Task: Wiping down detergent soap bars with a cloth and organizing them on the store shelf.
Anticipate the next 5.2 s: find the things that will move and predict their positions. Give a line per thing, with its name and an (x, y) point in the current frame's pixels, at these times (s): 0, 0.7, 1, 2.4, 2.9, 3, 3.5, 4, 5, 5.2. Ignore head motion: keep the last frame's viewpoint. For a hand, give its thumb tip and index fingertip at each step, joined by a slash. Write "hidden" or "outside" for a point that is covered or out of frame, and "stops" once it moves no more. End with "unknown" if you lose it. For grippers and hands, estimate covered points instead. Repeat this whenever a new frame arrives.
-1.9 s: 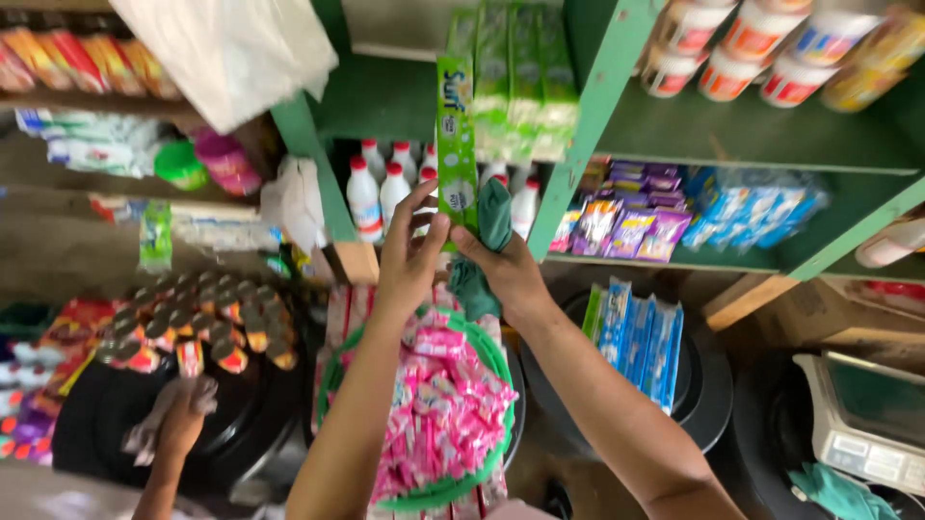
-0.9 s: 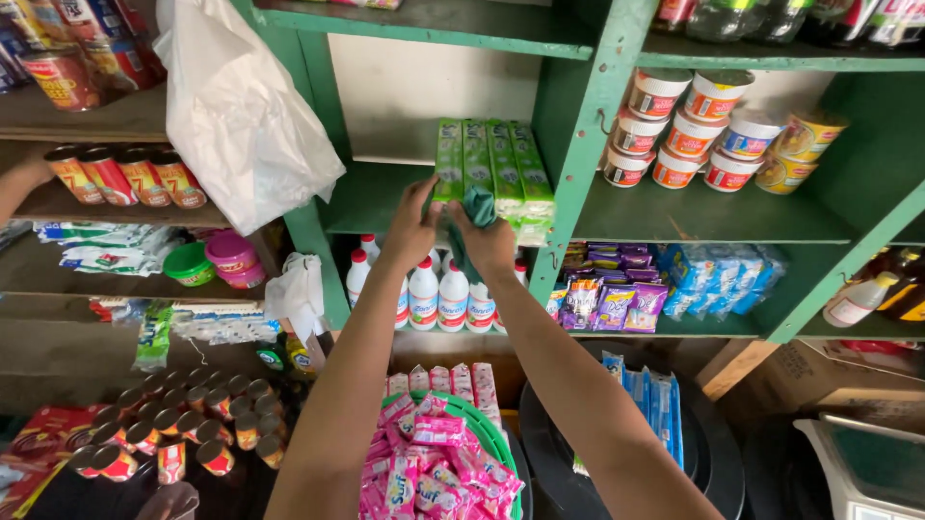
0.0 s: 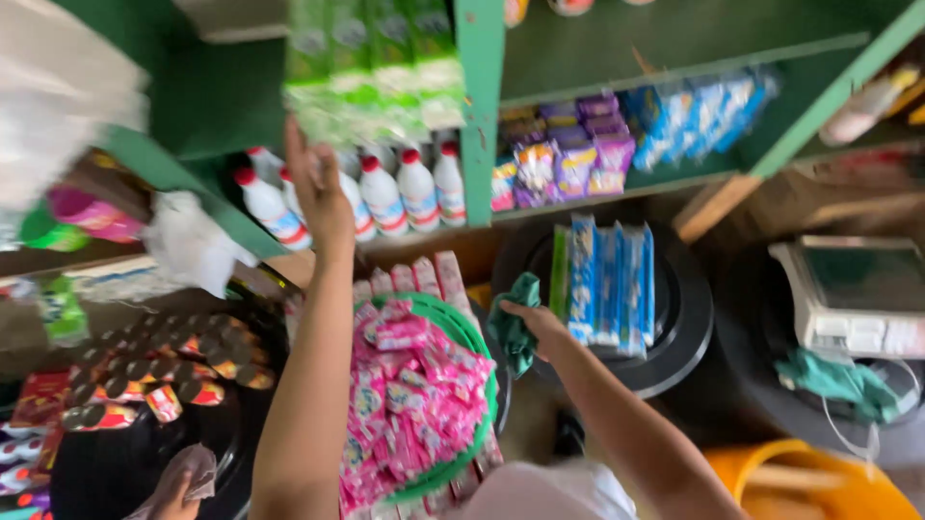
teal cleaning cloth: (515, 324) (632, 369) (652, 368) (614, 334) (622, 269) (618, 278) (617, 259) (588, 281) (617, 298) (610, 319)
green Surf detergent bar: (559, 272) (559, 272) (560, 268) (581, 301) (583, 305) (570, 314) (556, 303) (598, 268) (604, 283) (607, 273)
left hand: (327, 152)/(292, 121) (562, 323)/(554, 307) (561, 321)/(549, 304) (554, 349)/(559, 341) (533, 336)/(566, 339) (523, 327)/(570, 326) (520, 286)/(569, 269) (560, 268)/(596, 252) (577, 277)/(582, 251) (571, 279)/(592, 260)
right hand: (502, 303)/(499, 310) (625, 352)/(620, 357) (641, 350)/(634, 354) (613, 309)/(602, 320) (610, 250)/(596, 253) (603, 255)/(586, 258) (609, 258)/(597, 254) (593, 300)/(576, 265) (611, 337)/(597, 280) (614, 353)/(585, 301)

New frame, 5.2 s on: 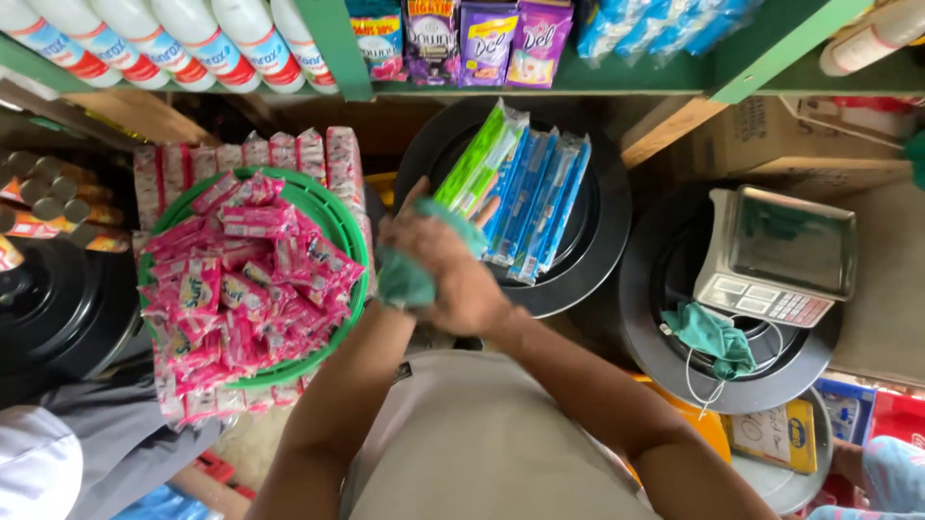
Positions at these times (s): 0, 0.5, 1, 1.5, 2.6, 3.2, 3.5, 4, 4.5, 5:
teal cleaning cloth: (422, 257) (425, 229) (503, 159) (558, 185) (428, 279) (455, 217) (419, 274) (485, 173) (511, 193) (327, 304)
green Surf detergent bar: (460, 195) (442, 193) (427, 226) (457, 204) (451, 193) (458, 201) (454, 201) (427, 248) (376, 253) (230, 216)
left hand: (418, 192)/(449, 173) (400, 171)/(430, 174) (426, 204)/(453, 190) (447, 205)/(468, 168) (421, 180)/(451, 150) (414, 178)/(453, 148) (406, 184)/(458, 162) (421, 252)/(458, 175) (368, 269)/(416, 206) (269, 228)/(272, 168)
right hand: (419, 295)/(390, 231) (416, 279)/(398, 211) (513, 172)/(506, 132) (594, 163)/(559, 135) (421, 298)/(406, 247) (457, 249)/(455, 182) (424, 290)/(391, 246) (486, 177)/(462, 148) (516, 177)/(508, 174) (302, 289)/(307, 284)

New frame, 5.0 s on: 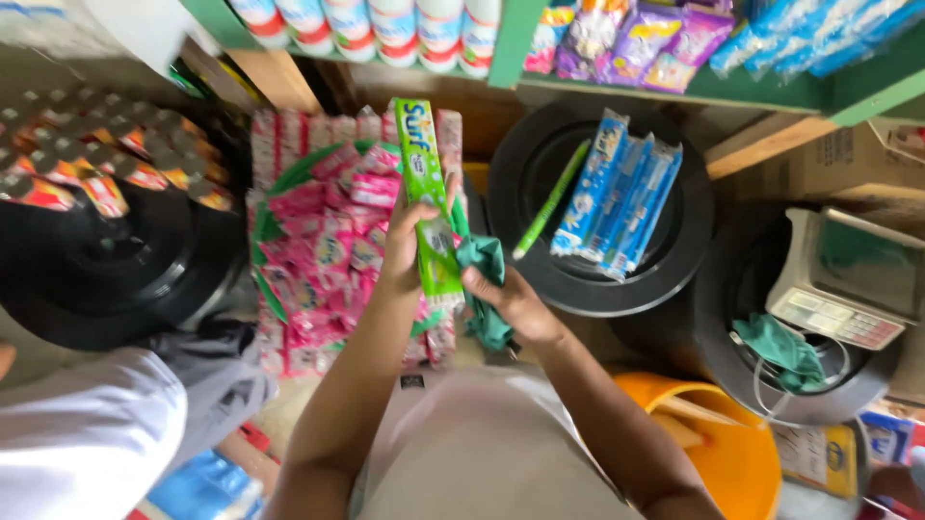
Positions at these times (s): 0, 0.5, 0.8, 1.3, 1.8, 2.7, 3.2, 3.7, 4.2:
teal cleaning cloth: (484, 289) (481, 200) (541, 75) outside outside outside (545, 174) (602, 283) (615, 294)
green Surf detergent bar: (426, 196) (418, 22) outside outside outside outside outside hidden hidden
left hand: (434, 214)/(433, 160) (398, 166)/(404, 103) (437, 120)/outside outside outside outside outside (526, 248)/(533, 225) (547, 248)/(538, 208)
right hand: (468, 272)/(460, 270) (445, 196)/(451, 195) (509, 54)/(515, 51) outside outside outside (544, 148)/(531, 143) (619, 266)/(594, 258) (623, 276)/(597, 271)

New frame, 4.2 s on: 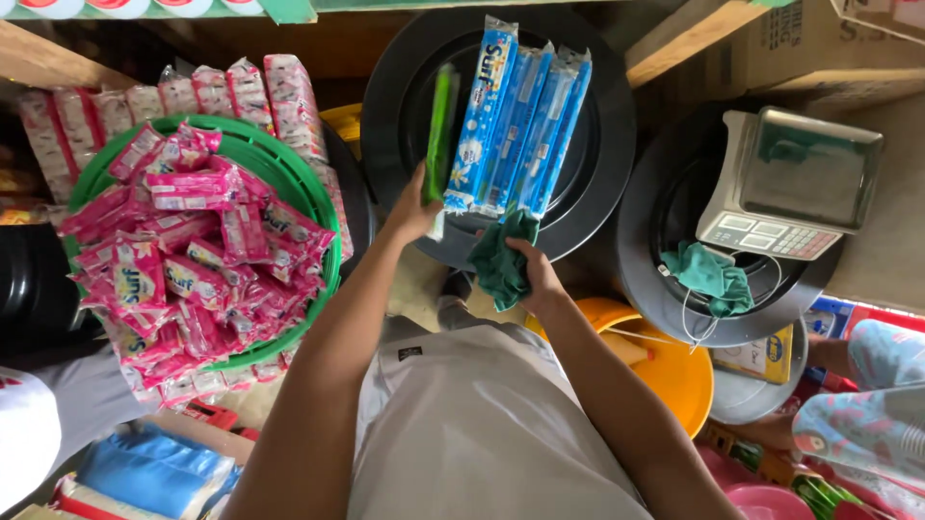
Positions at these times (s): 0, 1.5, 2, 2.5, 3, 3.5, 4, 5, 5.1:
teal cleaning cloth: (502, 260) (490, 220) (422, 191) (427, 186) (441, 178) (533, 177) (493, 255) (405, 293) (412, 271)
green Surf detergent bar: (438, 144) (396, 190) (436, 185) (455, 162) (465, 192) (458, 196) (401, 150) (418, 178) (419, 179)
left hand: (438, 199)/(420, 151) (363, 152)/(397, 134) (403, 155)/(457, 108) (418, 144)/(464, 113) (448, 163)/(487, 131) (446, 164)/(495, 114) (372, 105)/(400, 81) (376, 138)/(434, 93) (384, 148)/(435, 102)
right hand: (509, 239)/(482, 233) (501, 209)/(486, 208) (425, 223)/(400, 151) (448, 224)/(410, 138) (460, 204)/(425, 125) (546, 142)/(514, 146) (461, 267)/(458, 242) (433, 326)/(375, 276) (423, 312)/(374, 261)

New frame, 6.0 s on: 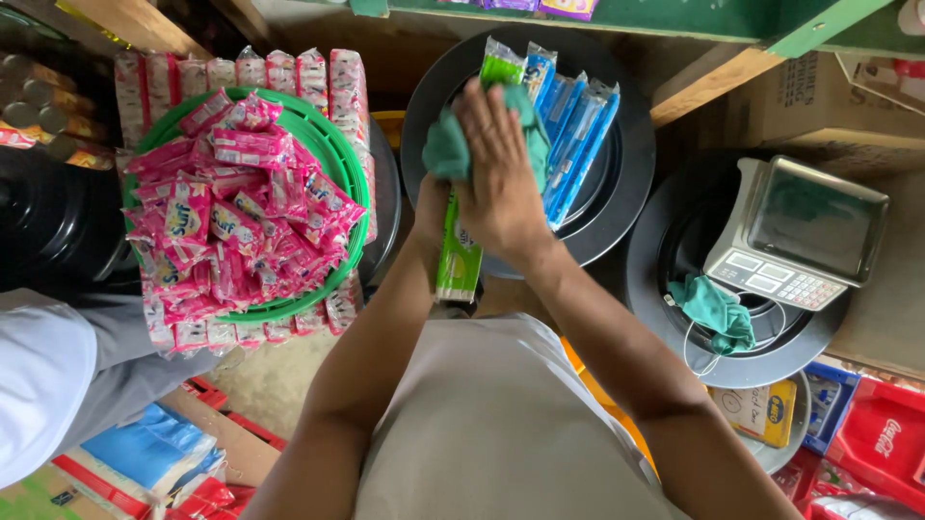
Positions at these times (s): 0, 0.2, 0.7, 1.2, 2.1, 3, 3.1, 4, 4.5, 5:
teal cleaning cloth: (477, 142) (482, 123) (500, 264) (486, 270) (488, 260) (477, 260) (469, 274) (291, 274) (179, 181) outside
green Surf detergent bar: (474, 176) (475, 201) (447, 185) (441, 179) (435, 178) (434, 187) (422, 188) (207, 136) outside outside
left hand: (451, 149)/(482, 126) (457, 159)/(490, 136) (424, 134)/(466, 111) (414, 138)/(436, 119) (409, 155)/(428, 128) (403, 155)/(439, 137) (389, 142)/(416, 127) (179, 92)/(211, 52) outside outside
right hand: (462, 174)/(464, 94) (481, 152)/(472, 92) (487, 229)/(468, 240) (471, 234)/(460, 247) (473, 223)/(468, 229) (462, 234)/(457, 238) (450, 249)/(445, 254) (256, 257)/(264, 246) (116, 141)/(136, 99) outside

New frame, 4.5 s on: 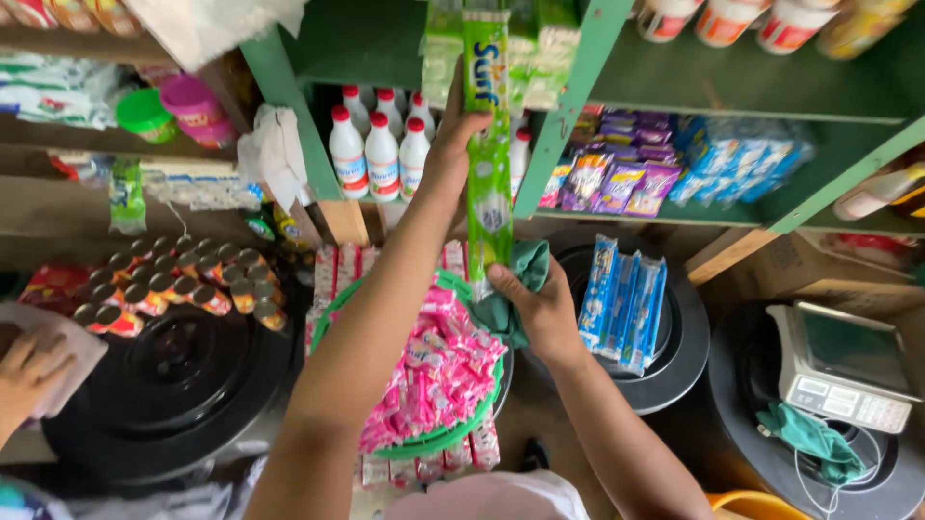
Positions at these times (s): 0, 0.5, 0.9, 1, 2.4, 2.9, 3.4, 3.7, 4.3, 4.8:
teal cleaning cloth: (513, 289) (546, 182) (522, 135) (516, 124) (594, 374) (629, 392) (621, 359) (627, 301) (619, 278) (484, 363)
green Surf detergent bar: (488, 152) (531, 52) (525, 20) (518, 12) hidden hidden hidden hidden hidden hidden
blue Surf detergent bar: (597, 290) (597, 290) (597, 290) (597, 290) (597, 290) (588, 269) (587, 286) (626, 327) (565, 315) (510, 306)
left hand: (482, 115)/(461, 57) (509, 48)/(517, 27) (508, 66)/(508, 37) (514, 71)/(517, 28) (531, 318)/(539, 288) (592, 317)/(567, 286) (580, 323)/(574, 315) (604, 337)/(607, 333) (523, 289)/(579, 280) (478, 282)/(526, 274)
right hand: (492, 267)/(493, 249) (545, 132)/(540, 132) (527, 85)/(522, 81) (525, 72)/(521, 66) (604, 349)/(595, 350) (634, 370)/(622, 373) (630, 334)/(609, 341) (656, 276)/(620, 279) (632, 271)/(616, 266) (492, 405)/(450, 372)

